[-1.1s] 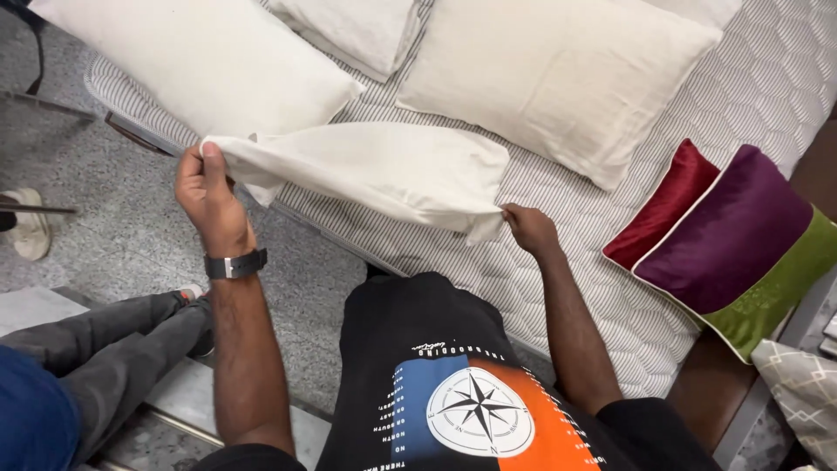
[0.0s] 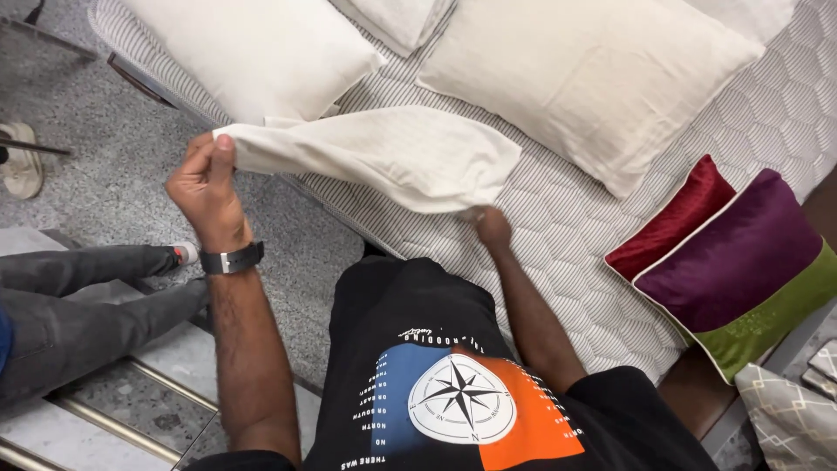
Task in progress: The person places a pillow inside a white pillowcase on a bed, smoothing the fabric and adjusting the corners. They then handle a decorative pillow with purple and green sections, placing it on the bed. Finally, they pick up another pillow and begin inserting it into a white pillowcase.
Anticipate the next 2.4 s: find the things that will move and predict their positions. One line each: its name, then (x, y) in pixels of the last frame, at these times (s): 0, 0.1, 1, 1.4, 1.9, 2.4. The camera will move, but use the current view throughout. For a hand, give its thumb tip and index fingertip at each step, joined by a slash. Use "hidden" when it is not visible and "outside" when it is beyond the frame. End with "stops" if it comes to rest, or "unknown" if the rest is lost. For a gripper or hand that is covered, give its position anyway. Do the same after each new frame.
white pillowcase: (390, 154) (387, 154) (513, 77) (474, 147) (457, 154) (475, 157)
left hand: (225, 138)/(232, 134) (219, 138)/(224, 139) (220, 27)/(226, 22) (259, 225)/(265, 219) (435, 231)/(436, 225) (440, 224)/(440, 216)
right hand: (476, 212)/(475, 210) (526, 194)/(524, 191) outside (667, 228)/(664, 228) (435, 253)/(438, 216) (477, 226)/(477, 213)

